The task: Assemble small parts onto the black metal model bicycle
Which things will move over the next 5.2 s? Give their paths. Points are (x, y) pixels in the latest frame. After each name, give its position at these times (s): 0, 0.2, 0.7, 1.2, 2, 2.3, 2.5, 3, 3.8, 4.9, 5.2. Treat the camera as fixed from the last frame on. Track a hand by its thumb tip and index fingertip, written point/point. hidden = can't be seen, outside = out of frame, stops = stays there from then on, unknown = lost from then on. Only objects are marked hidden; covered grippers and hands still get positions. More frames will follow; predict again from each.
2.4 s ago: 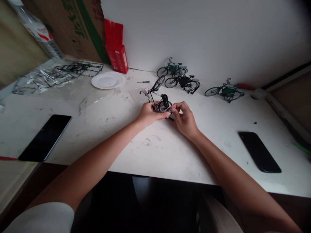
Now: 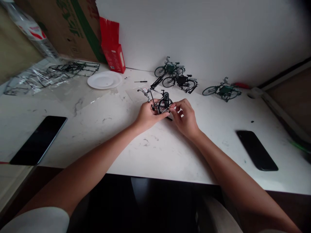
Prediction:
black metal model bicycle: (157, 99) (157, 99) (157, 99) (157, 99) (155, 98) (147, 92) (147, 92) (153, 96) (158, 101) stops
small black screwdriver: (169, 118) (169, 118) (169, 118) (169, 118) (169, 118) (167, 116) (172, 111) (182, 103) (179, 106) (179, 108) (179, 109)
left hand: (171, 114)/(165, 103) (171, 114)/(165, 103) (172, 115)/(165, 104) (173, 115)/(166, 105) (171, 110)/(164, 105) (163, 102)/(157, 99) (163, 102)/(157, 99) (168, 108)/(162, 104) (171, 114)/(166, 108) stops
right hand: (171, 108)/(170, 109) (171, 108)/(171, 108) (169, 108)/(170, 109) (169, 108)/(172, 108) (177, 101)/(177, 105) (165, 117)/(167, 117) (170, 112)/(170, 112) (185, 102)/(183, 100) (180, 106)/(179, 104) (176, 108)/(174, 105) (175, 109)/(176, 108)

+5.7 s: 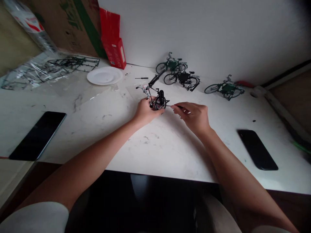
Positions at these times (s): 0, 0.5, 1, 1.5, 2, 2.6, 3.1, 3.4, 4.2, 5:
small black screwdriver: (177, 107) (175, 109) (175, 107) (172, 108) (172, 109) (171, 109) (172, 109) (172, 110) (172, 108) (178, 110)
left hand: (165, 109)/(160, 102) (166, 111)/(163, 105) (164, 110)/(160, 103) (164, 111)/(160, 103) (163, 111)/(159, 103) (162, 110)/(160, 102) (163, 108)/(160, 101) (162, 110)/(159, 102) (163, 108)/(160, 101) (167, 102)/(166, 97)
right hand: (173, 107)/(172, 108) (173, 105)/(179, 116) (174, 109)/(176, 110) (173, 106)/(176, 115) (171, 110)/(170, 113) (174, 102)/(169, 116) (169, 107)/(168, 113) (169, 108)/(166, 115) (173, 103)/(167, 115) (165, 115)/(169, 100)

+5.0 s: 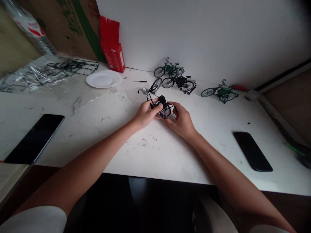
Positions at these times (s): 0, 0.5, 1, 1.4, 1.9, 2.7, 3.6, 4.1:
black metal model bicycle: (156, 101) (153, 100) (158, 101) (162, 100) (163, 96) (143, 93) (146, 95) (149, 96)
small black screwdriver: (175, 113) (174, 116) (179, 115) (182, 111) (184, 106) (170, 123) (171, 120) (171, 119)
left hand: (165, 105)/(164, 100) (158, 101)/(160, 100) (163, 98)/(163, 105) (165, 106)/(164, 104) (170, 110)/(166, 106) (153, 93)/(150, 95) (156, 97)/(152, 97) (159, 99)/(154, 99)
right hand: (163, 117)/(167, 103) (161, 119)/(167, 116) (169, 113)/(170, 105) (172, 106)/(177, 108) (179, 100)/(184, 109) (164, 124)/(161, 125) (165, 120)/(161, 120) (164, 121)/(163, 120)

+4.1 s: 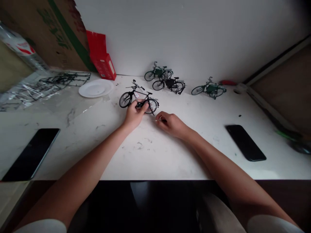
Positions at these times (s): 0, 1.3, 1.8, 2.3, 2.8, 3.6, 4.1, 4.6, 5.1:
black metal model bicycle: (139, 100) (142, 101) (143, 102) (143, 102) (142, 103) (144, 104) (143, 107) (143, 110) (143, 110)
small black screwdriver: (163, 120) hidden hidden hidden (169, 110) (171, 110) stops
thin silver metal rod: (156, 120) (158, 114) stops
left hand: (149, 102)/(145, 102) (151, 108)/(150, 102) (151, 109)/(151, 103) (151, 109)/(151, 104) (152, 113)/(150, 105) (154, 113)/(152, 106) (154, 114)/(152, 108) (157, 116)/(157, 104) (157, 116)/(157, 104)
right hand: (157, 123)/(155, 121) (157, 113)/(164, 120) (156, 114)/(164, 120) (157, 113)/(164, 120) (159, 107)/(162, 114) (158, 109)/(160, 112) stops

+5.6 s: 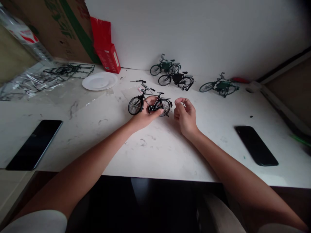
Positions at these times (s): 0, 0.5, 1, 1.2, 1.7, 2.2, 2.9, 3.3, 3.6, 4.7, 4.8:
black metal model bicycle: (150, 104) (150, 100) (151, 99) (155, 95) (168, 89) (163, 93) (155, 96) (153, 94) (159, 100) (165, 102) (166, 107)
small black screwdriver: (184, 104) (181, 104) (179, 105) (183, 104) (196, 97) (193, 99) (177, 110) (178, 107) hidden hidden hidden
left hand: (163, 110)/(159, 100) (161, 107)/(158, 97) (161, 105)/(156, 94) (164, 107)/(158, 94) (159, 120)/(156, 121) (154, 94)/(153, 95) (151, 91)/(147, 92) (148, 89)/(144, 90) (152, 95)/(149, 94) (157, 98)/(157, 98) (159, 100)/(158, 100)

